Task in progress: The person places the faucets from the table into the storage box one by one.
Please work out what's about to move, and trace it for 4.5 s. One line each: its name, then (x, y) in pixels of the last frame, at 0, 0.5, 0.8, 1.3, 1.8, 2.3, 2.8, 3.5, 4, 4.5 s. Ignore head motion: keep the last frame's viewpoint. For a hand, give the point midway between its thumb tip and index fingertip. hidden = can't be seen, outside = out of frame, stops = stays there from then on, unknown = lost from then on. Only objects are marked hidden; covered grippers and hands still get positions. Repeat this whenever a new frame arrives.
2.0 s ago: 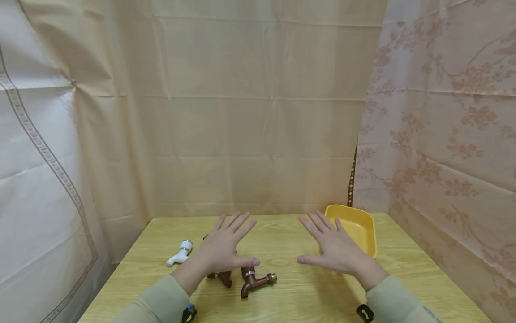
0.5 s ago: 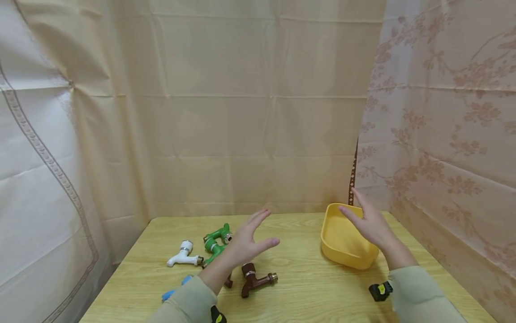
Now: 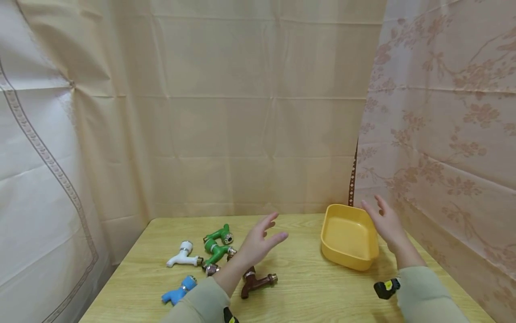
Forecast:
yellow plastic storage box: (349, 237) (349, 237) (349, 237) (349, 237) (349, 237) (350, 237) (346, 239) (339, 244) (332, 247) (325, 251)
left hand: (284, 222) (287, 218) (287, 219) (299, 225) (305, 231) (306, 229) (305, 228) (301, 230) (297, 233) (291, 235)
right hand: (370, 198) (382, 206) (383, 212) (380, 219) (375, 229) (375, 231) (372, 232) (364, 235) (356, 237) (348, 239)

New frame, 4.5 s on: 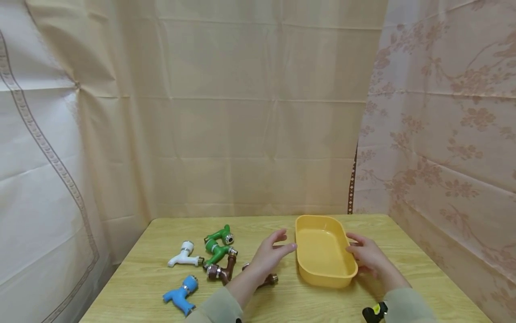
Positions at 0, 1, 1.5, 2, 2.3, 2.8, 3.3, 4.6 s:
yellow plastic storage box: (325, 251) (316, 260) (313, 265) (312, 269) stops
left hand: (292, 236) (284, 243) (280, 246) (274, 249) (274, 249) (266, 244) (245, 235) (200, 254)
right hand: (347, 240) (338, 248) (335, 252) (335, 255) stops

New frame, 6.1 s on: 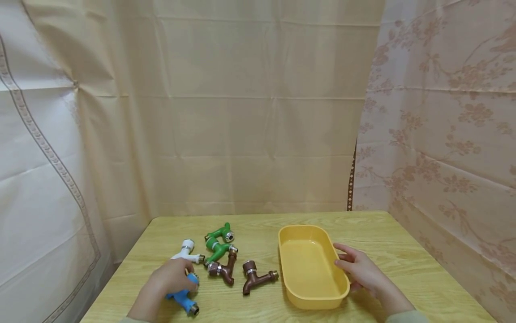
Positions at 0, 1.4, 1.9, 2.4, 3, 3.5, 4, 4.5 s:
blue faucet: (183, 295) (186, 286) (190, 272) (191, 260) (196, 257) (200, 255) (205, 252) (224, 245)
left hand: (197, 282) (197, 271) (200, 256) (198, 243) (201, 241) (203, 239) (208, 236) (226, 230)

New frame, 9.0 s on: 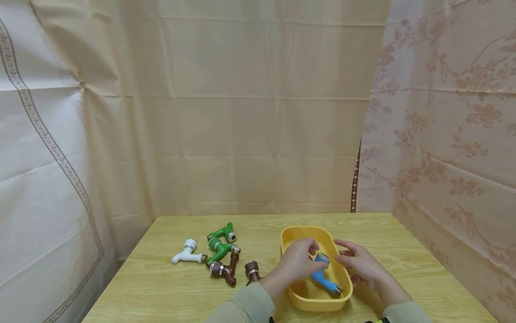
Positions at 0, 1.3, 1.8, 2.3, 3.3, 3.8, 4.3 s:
left hand: (323, 259) (312, 243) (302, 238) (289, 235) (256, 232) (245, 237) (239, 247)

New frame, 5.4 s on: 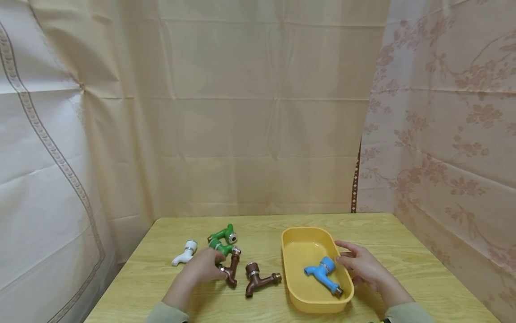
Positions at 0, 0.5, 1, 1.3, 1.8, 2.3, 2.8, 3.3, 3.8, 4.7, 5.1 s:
brown faucet: (230, 271) (230, 272) (231, 273) (231, 273) (231, 272) (231, 270) (231, 261) (231, 250) (232, 250) (243, 251) (253, 249)
left hand: (227, 270) (227, 276) (226, 277) (226, 277) (226, 277) (225, 273) (227, 267) (228, 256) (230, 256) (241, 254) (250, 253)

